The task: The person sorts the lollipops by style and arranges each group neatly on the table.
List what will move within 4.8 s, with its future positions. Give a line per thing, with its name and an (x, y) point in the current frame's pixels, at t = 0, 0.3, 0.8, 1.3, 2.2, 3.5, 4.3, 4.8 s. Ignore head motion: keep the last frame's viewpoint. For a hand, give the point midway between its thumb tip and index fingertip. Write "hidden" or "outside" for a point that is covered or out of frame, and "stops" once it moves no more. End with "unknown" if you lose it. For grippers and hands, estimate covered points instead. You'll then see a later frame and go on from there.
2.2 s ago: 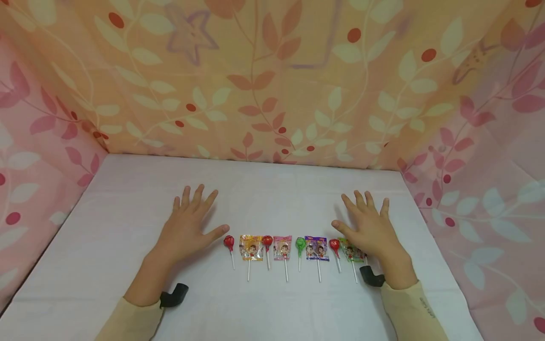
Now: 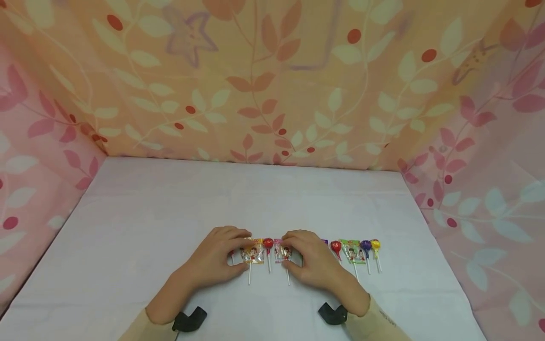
flat lollipop in orange wrapper: (253, 252) (253, 252) (251, 248) (246, 238) (234, 208) stops
left hand: (251, 257) (251, 256) (249, 252) (245, 243) (230, 213) (225, 212) (229, 219) (230, 221)

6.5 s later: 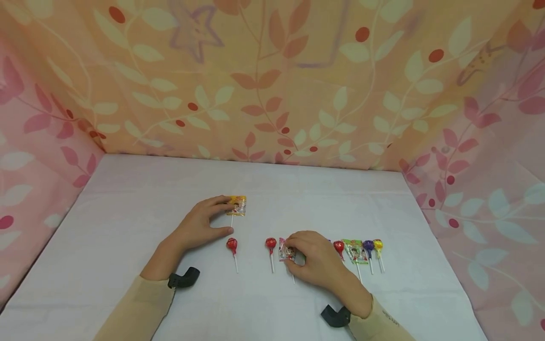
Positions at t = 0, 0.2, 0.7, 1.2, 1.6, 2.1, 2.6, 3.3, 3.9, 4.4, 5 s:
flat lollipop in pink wrapper: (288, 250) (288, 250) (289, 249) (288, 245) (286, 243) (277, 236) (267, 228) (259, 213) (257, 205) (253, 204) (250, 205)
right hand: (284, 254) (285, 255) (285, 253) (286, 250) (283, 247) (275, 238) (263, 232) (255, 218) (254, 208) (249, 206) (246, 208)

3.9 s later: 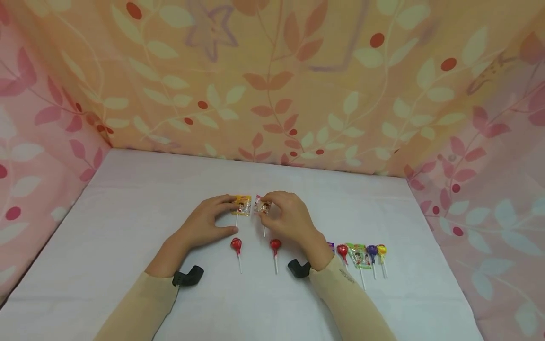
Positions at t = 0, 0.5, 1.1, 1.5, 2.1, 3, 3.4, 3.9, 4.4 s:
flat lollipop in pink wrapper: (263, 206) (259, 204) (255, 206) stops
right hand: (260, 209) (255, 207) (251, 208) (249, 210) (247, 211) (247, 207) (251, 211) (260, 220) (260, 231)

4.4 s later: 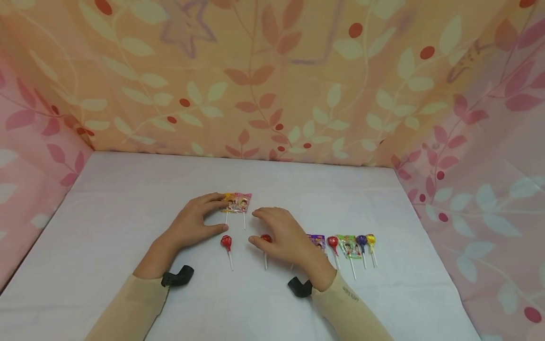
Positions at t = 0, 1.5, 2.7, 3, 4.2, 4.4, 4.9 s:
right hand: (249, 228) (279, 238) (306, 244) stops

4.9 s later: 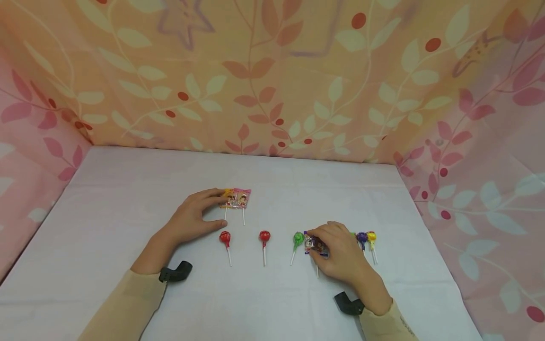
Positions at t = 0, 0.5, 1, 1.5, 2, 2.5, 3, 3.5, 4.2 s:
flat lollipop in purple wrapper: (316, 243) (316, 243) (317, 241) (317, 240) (317, 238) (316, 234) (313, 229) (305, 223) (293, 217)
right hand: (307, 244) (308, 243) (309, 241) (310, 240) (309, 238) (310, 234) (307, 229) (300, 223) (287, 217)

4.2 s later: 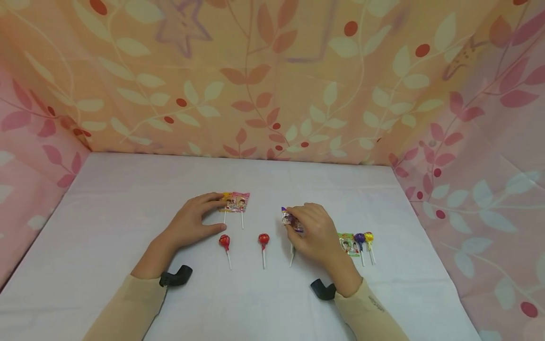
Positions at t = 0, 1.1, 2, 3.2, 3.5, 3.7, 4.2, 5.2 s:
flat lollipop in purple wrapper: (291, 219) (275, 209) (262, 200) (255, 200) (252, 199) stops
right hand: (285, 219) (268, 209) (255, 200) (248, 199) stops

